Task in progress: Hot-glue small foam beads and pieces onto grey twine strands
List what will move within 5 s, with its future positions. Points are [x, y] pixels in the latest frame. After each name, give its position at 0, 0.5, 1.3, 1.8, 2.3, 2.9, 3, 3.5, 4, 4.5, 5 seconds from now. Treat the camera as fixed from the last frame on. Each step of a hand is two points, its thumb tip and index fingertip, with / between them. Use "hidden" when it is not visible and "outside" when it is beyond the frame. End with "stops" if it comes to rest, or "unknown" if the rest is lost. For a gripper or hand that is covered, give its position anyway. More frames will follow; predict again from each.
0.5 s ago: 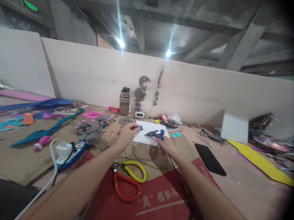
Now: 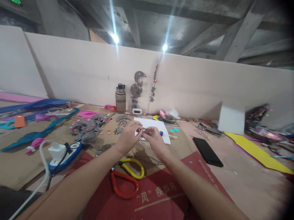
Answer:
blue hot glue gun: [160, 133] [160, 133] [160, 133] [160, 133] [160, 133] [160, 133] [160, 133] [160, 133] [160, 133] [157, 129] [148, 126]
grey twine strand with teal foam piece: [142, 130] [146, 131] [145, 131] [145, 131] [147, 132] [145, 135] [144, 134] [134, 124] [129, 121] [132, 123] [131, 123]
left hand: [142, 130]/[144, 130] [148, 132]/[147, 131] [146, 131]/[145, 132] [145, 132]/[145, 133] [147, 132]/[147, 134] [145, 135]/[145, 137] [143, 133]/[144, 135] [134, 122]/[133, 123] [128, 120]/[127, 121] [131, 122]/[130, 124] [131, 123]/[129, 125]
right hand: [144, 133]/[148, 129] [149, 130]/[149, 134] [149, 132]/[149, 133] [148, 132]/[148, 137] [150, 132]/[149, 133] [147, 135]/[146, 135] [147, 135]/[146, 135] [142, 140]/[140, 143] [158, 128]/[158, 131] [157, 135]/[157, 134] [149, 137]/[146, 132]

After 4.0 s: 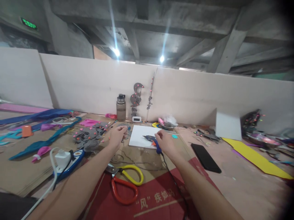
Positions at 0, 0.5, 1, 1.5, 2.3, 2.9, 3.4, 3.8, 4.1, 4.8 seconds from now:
blue hot glue gun: [153, 139] [155, 135] [147, 131] [145, 133] [145, 133] [152, 132] [151, 138] [159, 140] stops
grey twine strand with teal foam piece: [129, 128] [132, 130] [131, 131] [133, 131] [134, 132] [134, 132] [139, 133] [143, 136] [144, 136] [144, 138]
left hand: [128, 127]/[127, 129] [131, 130]/[130, 131] [131, 130]/[129, 132] [133, 130]/[131, 133] [134, 132]/[133, 133] [133, 131]/[133, 132] [137, 133]/[139, 133] [141, 136]/[142, 136] [142, 135]/[142, 135] [144, 137]/[144, 138]
right hand: [156, 135]/[156, 138] [155, 142]/[156, 141] [148, 143]/[145, 138] [148, 144]/[144, 140] [148, 144]/[145, 140] [152, 141]/[152, 137] [151, 140]/[153, 138] [143, 139]/[147, 138] [145, 138]/[146, 141] [146, 138]/[146, 138]

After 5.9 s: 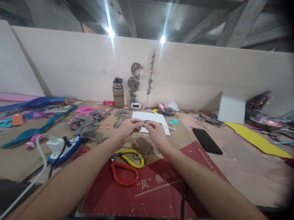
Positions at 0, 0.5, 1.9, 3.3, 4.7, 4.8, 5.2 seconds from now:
blue hot glue gun: [154, 125] [154, 125] [154, 125] [154, 125] [150, 112] stops
grey twine strand with teal foam piece: [145, 123] [132, 116] [138, 123] [133, 116] [131, 113] stops
left hand: [145, 124]/[144, 123] [132, 116]/[131, 117] [138, 124]/[137, 124] [133, 116]/[132, 117] [131, 113]/[130, 115] stops
right hand: [145, 124]/[145, 126] [152, 116]/[151, 119] [135, 145]/[133, 145] [142, 138]/[137, 139] [150, 124]/[150, 115] [149, 124]/[149, 117] [148, 124]/[148, 118]

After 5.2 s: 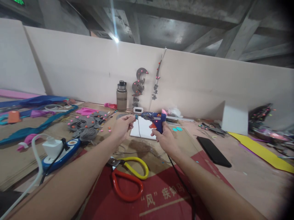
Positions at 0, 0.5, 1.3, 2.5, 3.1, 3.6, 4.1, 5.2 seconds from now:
blue hot glue gun: [155, 117] [155, 118] [155, 119] [155, 119] [156, 130] [163, 131] stops
grey twine strand with teal foam piece: [136, 117] [138, 116] [138, 117] [137, 117] [141, 119] [149, 126] [149, 128] [150, 131]
left hand: [137, 117]/[135, 119] [138, 117]/[137, 118] [139, 118]/[138, 119] [137, 117]/[136, 119] [141, 121]/[140, 121] [148, 126]/[147, 126] [148, 126]/[147, 128] [149, 132]/[149, 133]
right hand: [154, 129]/[153, 123] [154, 129]/[154, 124] [154, 129]/[155, 121] [154, 130]/[155, 122] [157, 133]/[160, 136] [147, 133]/[151, 125] [153, 128]/[153, 130] [153, 130]/[151, 131]

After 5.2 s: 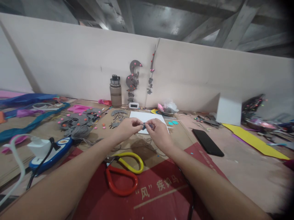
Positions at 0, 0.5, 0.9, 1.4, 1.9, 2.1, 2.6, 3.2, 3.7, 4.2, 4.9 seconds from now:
blue hot glue gun: [157, 125] [157, 125] [157, 125] [157, 125] [157, 125] [157, 125] [157, 125] [157, 125] [152, 124] [148, 112] [147, 114]
grey twine strand with teal foam piece: [144, 126] [143, 127] [142, 125] [145, 126] [142, 126] [135, 120] [118, 111] [109, 100] [125, 108] [128, 110] [130, 113]
left hand: [143, 127]/[143, 128] [143, 129]/[143, 130] [139, 126]/[140, 127] [144, 126]/[144, 128] [141, 125]/[141, 127] [134, 119]/[134, 120] [119, 111]/[116, 112] [110, 100]/[106, 101] [125, 108]/[124, 109] [128, 111]/[127, 113] [131, 112]/[130, 114]
right hand: [147, 125]/[145, 126] [145, 128]/[144, 129] [145, 125]/[143, 125] [148, 124]/[147, 128] [146, 125]/[144, 126] [144, 127]/[142, 131] [147, 123]/[144, 126] [155, 124]/[157, 124] [155, 131]/[157, 131] [147, 125]/[146, 121] [147, 125]/[145, 123]

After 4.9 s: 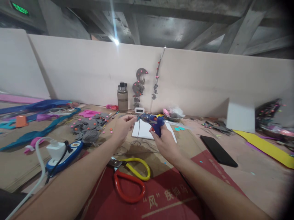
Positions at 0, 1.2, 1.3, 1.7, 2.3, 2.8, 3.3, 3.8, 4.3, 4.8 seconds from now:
blue hot glue gun: [154, 120] [159, 125] [159, 128] [169, 132] stops
grey twine strand with teal foam piece: [137, 118] [139, 120] [142, 121] [146, 125] [148, 127] [149, 128] [154, 128] [150, 131] [150, 133] [148, 132]
left hand: [138, 117]/[137, 120] [139, 119]/[137, 120] [141, 120]/[139, 122] [144, 126]/[144, 126] [147, 126]/[145, 127] [149, 128]/[146, 128] [152, 129]/[153, 129] [152, 132]/[152, 132] [151, 132]/[152, 133] [148, 133]/[148, 134]
right hand: [153, 131]/[152, 128] [158, 133]/[158, 133] [159, 134]/[160, 136] [150, 131]/[154, 128] [151, 129]/[152, 133] [152, 129]/[154, 133] [157, 127]/[157, 130] [155, 132]/[154, 133] [155, 133]/[153, 134] [151, 135]/[150, 131]

